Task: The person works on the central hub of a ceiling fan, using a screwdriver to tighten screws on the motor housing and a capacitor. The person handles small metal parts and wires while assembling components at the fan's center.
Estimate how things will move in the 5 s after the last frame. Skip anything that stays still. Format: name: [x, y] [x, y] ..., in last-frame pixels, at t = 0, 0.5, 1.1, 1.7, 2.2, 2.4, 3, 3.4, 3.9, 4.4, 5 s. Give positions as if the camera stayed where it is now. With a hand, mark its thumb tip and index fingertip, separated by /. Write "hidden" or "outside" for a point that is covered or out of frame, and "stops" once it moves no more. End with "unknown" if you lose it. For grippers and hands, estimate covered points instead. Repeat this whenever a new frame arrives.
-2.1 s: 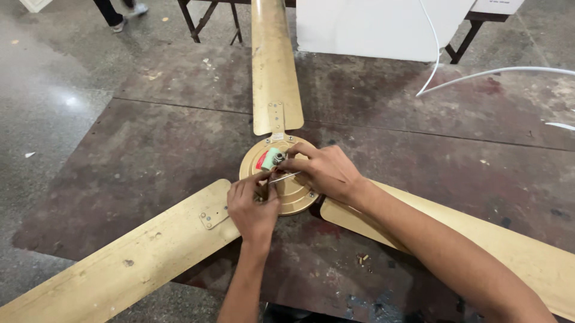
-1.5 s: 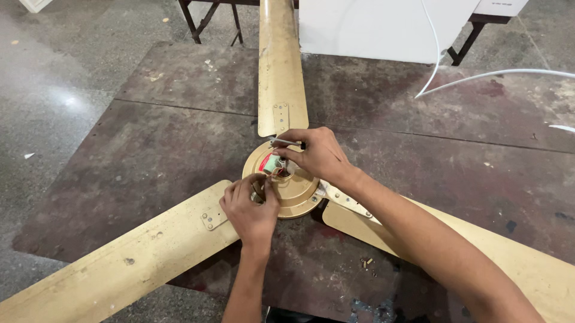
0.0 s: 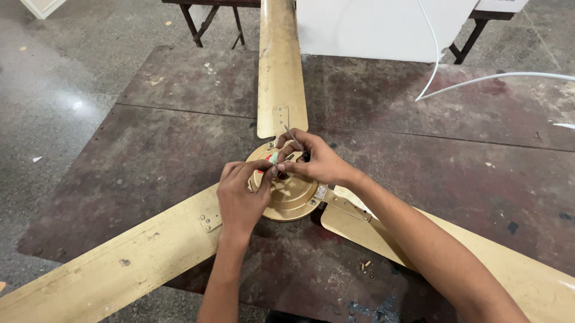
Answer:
gold three-blade ceiling fan: [284, 181] [284, 181] [280, 180] [282, 181] [283, 180] [284, 180] [281, 180] [282, 180] [280, 178] [288, 170] [304, 168]
black-handled screwdriver: [297, 144] [296, 153] [297, 171] [301, 164] [300, 176] [301, 168] [300, 178] [299, 177] [299, 182] [401, 227] [431, 214]
left hand: [270, 170]/[266, 164] [274, 176]/[268, 166] [269, 172]/[274, 177] [277, 180]/[271, 171] [274, 176]/[276, 180] [272, 182]/[268, 167] [278, 175]/[280, 180] [276, 188]/[274, 172] [277, 177]/[280, 182] [338, 229]/[332, 198] [409, 251]/[401, 222]
right hand: [279, 168]/[276, 145] [281, 176]/[278, 148] [284, 173]/[289, 154] [287, 172]/[296, 149] [290, 176]/[292, 153] [288, 172]/[294, 147] [290, 174]/[293, 155] [291, 175]/[294, 154] [291, 175]/[286, 158] [395, 245]/[394, 203] [420, 204]/[422, 186]

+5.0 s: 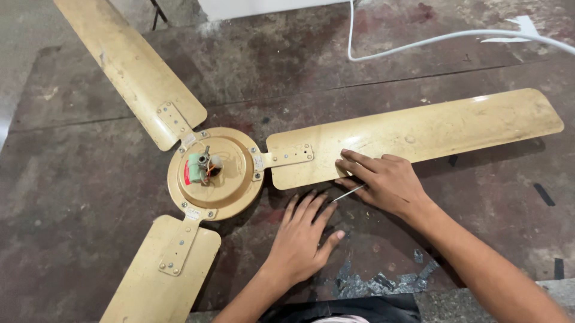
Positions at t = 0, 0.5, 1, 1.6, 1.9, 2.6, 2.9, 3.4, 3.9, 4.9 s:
black-handled screwdriver: [354, 190] [339, 243] [334, 243] [247, 177] [229, 165] [234, 164] [230, 162] [231, 157] [233, 163] [233, 153]
green cylindrical capacitor: [195, 167] [195, 167] [195, 167] [196, 154] [204, 167] [205, 171] stops
left hand: [339, 234]/[330, 203] [313, 245]/[311, 233] [307, 244]/[301, 223] [201, 172]/[185, 150] [208, 172]/[184, 155] [213, 172]/[186, 158] stops
right hand: [342, 182]/[341, 162] [330, 243]/[321, 225] [326, 237]/[323, 226] [232, 180]/[230, 168] [216, 167]/[216, 153] [220, 164]/[222, 155] [212, 163]/[218, 154] [216, 159]/[221, 150] [220, 165]/[221, 151] [222, 158]/[225, 152]

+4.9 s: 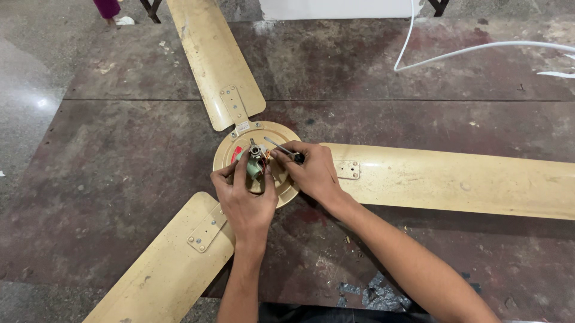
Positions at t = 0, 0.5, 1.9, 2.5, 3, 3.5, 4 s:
black-handled screwdriver: [287, 151] [279, 160] [329, 144] [331, 168] [309, 158] [302, 157] [297, 151]
small brass terminal piece: hidden hidden [349, 239] [321, 204] [297, 172] [285, 172] [279, 166]
left hand: [267, 170]/[246, 151] [266, 172]/[244, 151] [341, 227]/[340, 218] [345, 243]/[347, 235] [289, 179]/[283, 173] [281, 178]/[276, 170] [272, 177]/[264, 166]
right hand: [276, 154]/[278, 149] [270, 162]/[274, 152] [322, 157]/[321, 138] [331, 179]/[326, 167] [303, 175]/[295, 159] [295, 175]/[293, 160] [287, 165]/[287, 157]

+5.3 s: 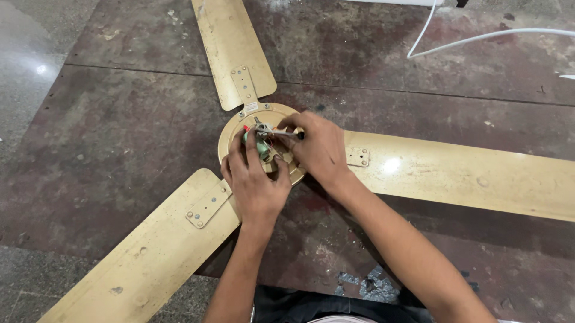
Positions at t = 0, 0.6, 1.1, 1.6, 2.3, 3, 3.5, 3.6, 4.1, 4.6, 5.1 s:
black-handled screwdriver: [286, 134] [283, 131] [286, 135] [328, 202] [384, 210] [375, 186] [305, 144] [293, 138] [286, 136] [286, 136] [285, 129]
left hand: [278, 158]/[250, 131] [278, 160]/[251, 132] [278, 162]/[251, 132] [276, 159]/[248, 129] [295, 170]/[273, 144] [323, 200]/[330, 194] [264, 158]/[244, 133] [265, 155]/[242, 126] [269, 155]/[252, 129] stops
right hand: [279, 137]/[286, 124] [279, 136]/[283, 124] [286, 138]/[283, 128] [332, 211]/[328, 198] [348, 219]/[345, 210] [340, 203]/[339, 197] [295, 144]/[299, 134] [286, 139]/[288, 130] [281, 136]/[283, 128] [280, 136]/[284, 129] [281, 131]/[288, 120]

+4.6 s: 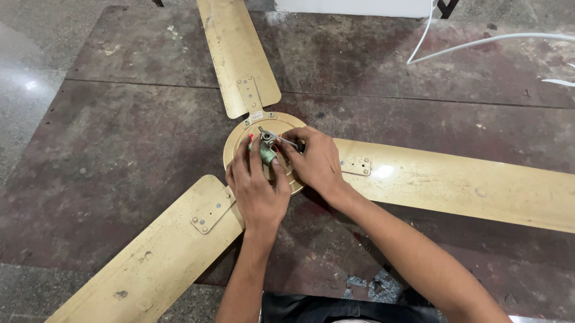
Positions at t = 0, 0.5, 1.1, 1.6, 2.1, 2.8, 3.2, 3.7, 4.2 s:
black-handled screwdriver: [289, 143] [289, 136] [380, 246] [366, 246] [367, 249] [369, 241] [372, 227] [289, 150] [288, 156]
green cylindrical capacitor: [266, 153] [266, 153] [262, 150] [260, 145] [259, 137] [262, 133] [262, 134] [255, 136] [255, 137]
left hand: [274, 162]/[257, 139] [275, 161]/[256, 139] [269, 158]/[254, 133] [265, 155]/[256, 132] [261, 153]/[258, 128] [258, 148]/[265, 127] [260, 149]/[265, 128] [260, 150]/[261, 127] [269, 150]/[261, 127]
right hand: [284, 143]/[287, 136] [285, 138]/[292, 127] [373, 253]/[370, 238] [373, 252]/[361, 237] [374, 253]/[370, 238] [374, 245]/[370, 234] [353, 228]/[351, 228] [283, 147]/[286, 140] [285, 152]/[288, 146]

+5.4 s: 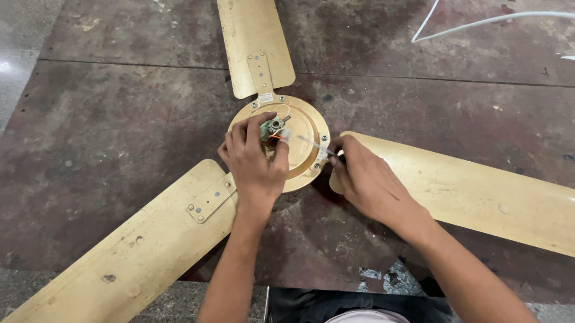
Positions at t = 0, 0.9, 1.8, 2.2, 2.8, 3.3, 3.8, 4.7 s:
black-handled screwdriver: [326, 150] [323, 154] [377, 231] [396, 249] [393, 202] [319, 119] [326, 119] [375, 196]
green cylindrical capacitor: [266, 128] [270, 118] stops
right hand: [332, 163]/[335, 146] [328, 166]/[329, 150] [383, 228]/[375, 213] [398, 252]/[389, 232] [367, 203]/[362, 192] [296, 135]/[293, 130] [295, 134]/[301, 120] [355, 204]/[360, 190]

